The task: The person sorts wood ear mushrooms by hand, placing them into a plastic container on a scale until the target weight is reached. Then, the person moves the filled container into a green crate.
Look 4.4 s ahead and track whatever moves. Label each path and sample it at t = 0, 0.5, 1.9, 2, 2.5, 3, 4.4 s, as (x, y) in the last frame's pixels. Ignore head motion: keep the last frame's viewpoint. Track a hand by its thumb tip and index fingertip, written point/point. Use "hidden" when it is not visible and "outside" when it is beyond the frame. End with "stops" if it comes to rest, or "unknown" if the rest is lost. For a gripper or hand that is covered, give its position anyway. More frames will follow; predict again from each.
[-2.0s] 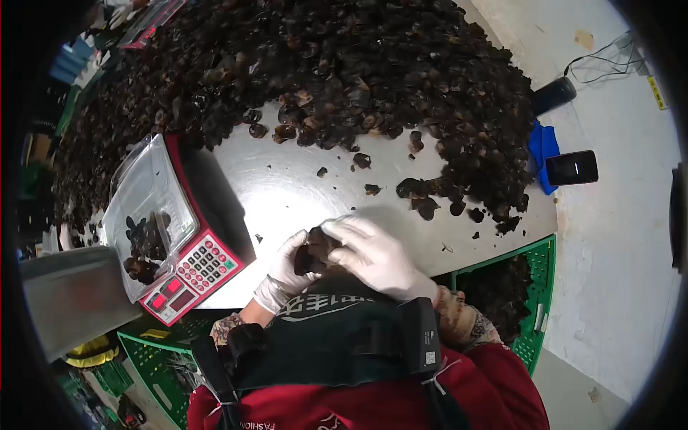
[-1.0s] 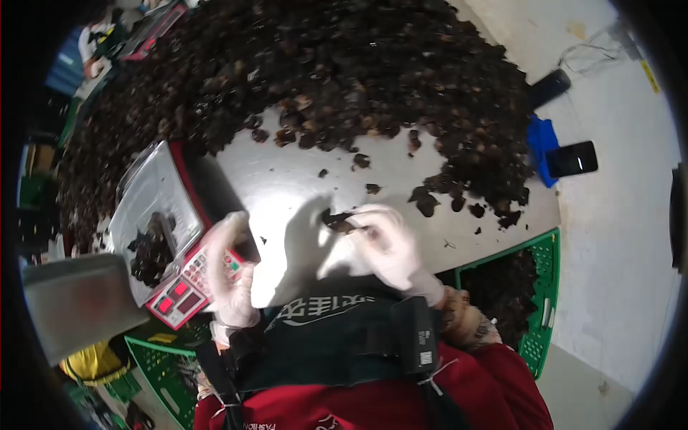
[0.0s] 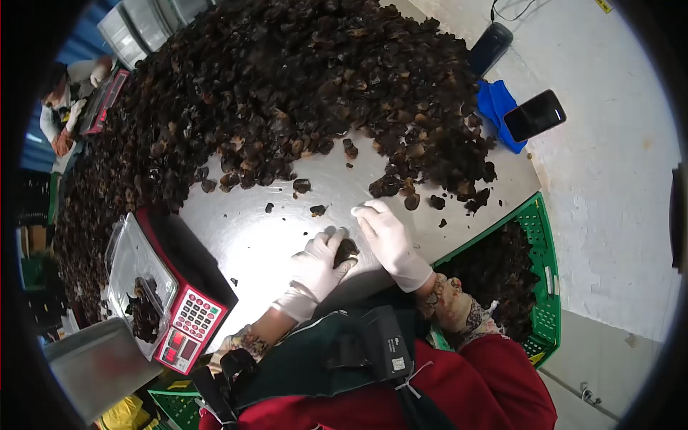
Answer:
handful of dark wood ear mushrooms: (345, 253) (322, 243) (137, 302) (147, 303) stops
left hand: (348, 258)/(343, 235) (305, 233)/(334, 220) (135, 311)/(124, 302) (149, 318)/(134, 307) (153, 341)/(110, 316) (125, 348)/(105, 330) (261, 310)/(258, 297)
right hand: (361, 221)/(357, 214) (379, 205)/(373, 183) (298, 232)/(297, 228) (244, 254)/(238, 247) (152, 322)/(135, 309) (156, 308)/(150, 289) (309, 206)/(306, 200)

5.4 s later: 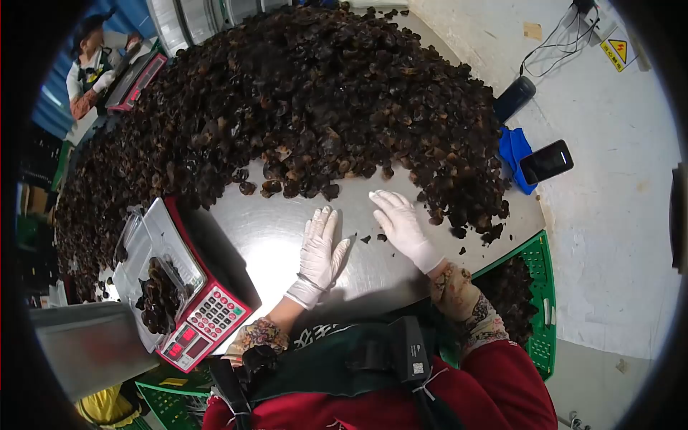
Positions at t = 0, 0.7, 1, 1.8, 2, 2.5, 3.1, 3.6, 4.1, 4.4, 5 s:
loose heap of wood ear mushrooms: hidden hidden hidden hidden hidden hidden hidden (361, 226) (362, 216) (367, 210) (367, 210)
left hand: (346, 241)/(334, 213) (410, 265)/(416, 247) (367, 263)/(369, 247) (335, 251)/(322, 226) (318, 259)/(304, 235) (317, 258)/(306, 234) (318, 258)/(305, 235) (318, 258)/(304, 234) (313, 257)/(302, 234) stops
right hand: (375, 215)/(373, 196) (495, 276)/(498, 273) (448, 215)/(451, 212) (373, 199)/(385, 181) (362, 221)/(365, 198) (388, 172)/(405, 153) (395, 147)/(408, 129) (432, 117)/(440, 99) (333, 213)/(337, 192) (377, 148)/(393, 132) (366, 152)/(374, 142)

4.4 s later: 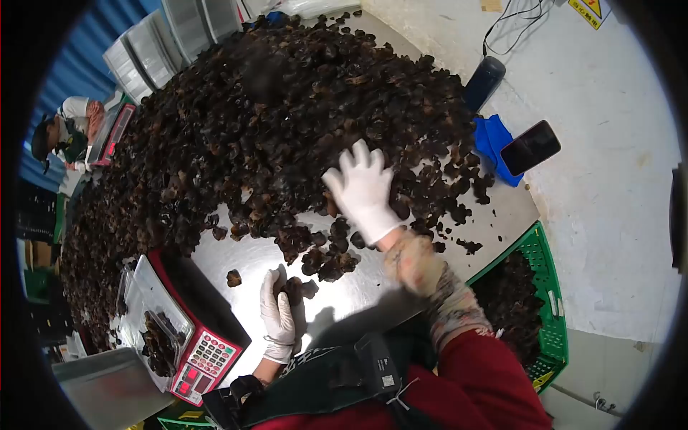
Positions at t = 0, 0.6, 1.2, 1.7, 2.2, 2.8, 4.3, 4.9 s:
loose heap of wood ear mushrooms: (320, 256) (320, 256) (287, 253) (285, 256) (297, 260) (297, 260) (297, 260) (294, 254)
left hand: (282, 295)/(271, 274) (282, 294)/(272, 273) (284, 295)/(258, 275) (290, 296)/(242, 276) (284, 295)/(241, 277) (284, 301)/(246, 282) stops
right hand: (331, 175)/(347, 154) (322, 181)/(330, 168) (279, 228)/(287, 203) (250, 264)/(256, 237) (335, 221)/(348, 202) (326, 190)/(346, 169) (352, 201)/(380, 179) (290, 212)/(310, 184)

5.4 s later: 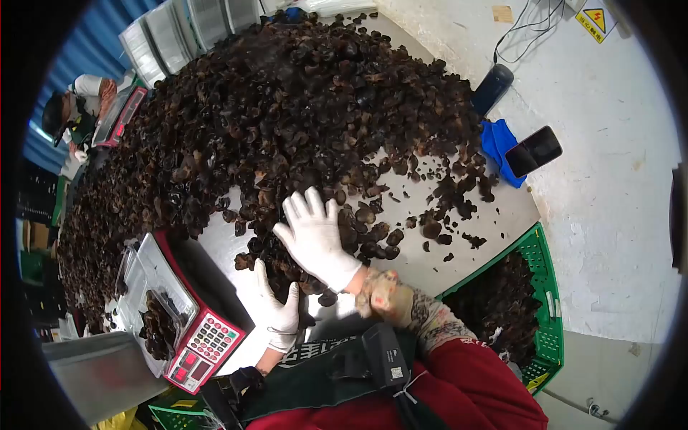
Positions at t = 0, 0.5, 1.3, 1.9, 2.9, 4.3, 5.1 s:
right hand: (277, 229)/(290, 199) (269, 250)/(275, 221) (448, 266)/(454, 265) (420, 233)/(436, 229) (446, 176)/(448, 171) (369, 138)/(363, 132) (370, 160)/(378, 159)

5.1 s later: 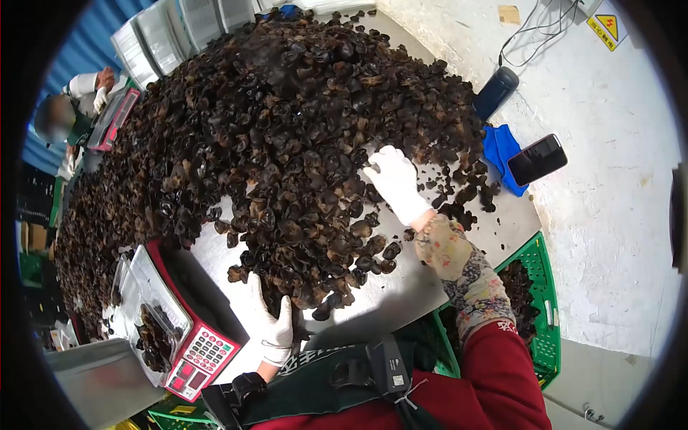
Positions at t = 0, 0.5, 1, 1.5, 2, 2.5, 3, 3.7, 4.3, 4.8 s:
right hand: (366, 169)/(374, 167) (425, 196)/(423, 193) (426, 144)/(425, 144) (414, 169)/(422, 167) (475, 187)/(474, 177) (492, 148)/(494, 136) (479, 149)/(476, 129) (467, 164)/(471, 146) (467, 135)/(463, 122) (436, 170)/(429, 158)

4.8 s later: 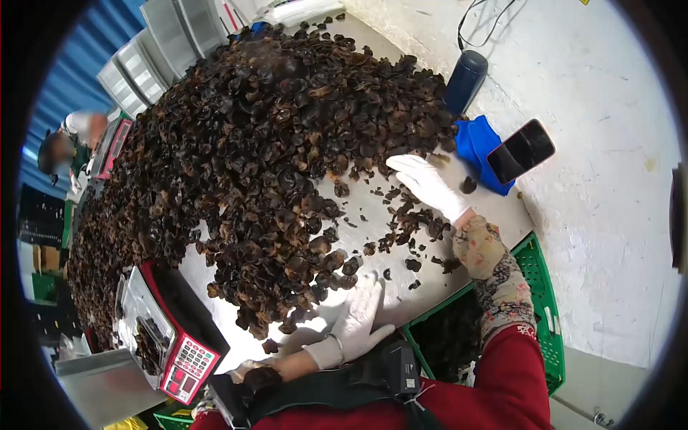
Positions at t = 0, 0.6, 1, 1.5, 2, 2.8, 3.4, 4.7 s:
bunch of small mushroom scraps: (414, 224) (412, 225) (408, 224) (491, 329) hidden hidden hidden hidden
left hand: (390, 327)/(377, 284) (379, 251)/(345, 220) (377, 244)/(345, 213) (467, 358)/(481, 328) (401, 303)/(408, 292) (309, 220)/(311, 213) (396, 343)/(404, 328) (254, 342)/(252, 333)
right hand: (398, 177)/(391, 165) (368, 183)/(357, 172) (365, 192)/(353, 186) (481, 313)/(487, 318) (391, 239)/(375, 234) (462, 319)/(452, 315) (349, 183)/(351, 179) (268, 301)/(257, 292)

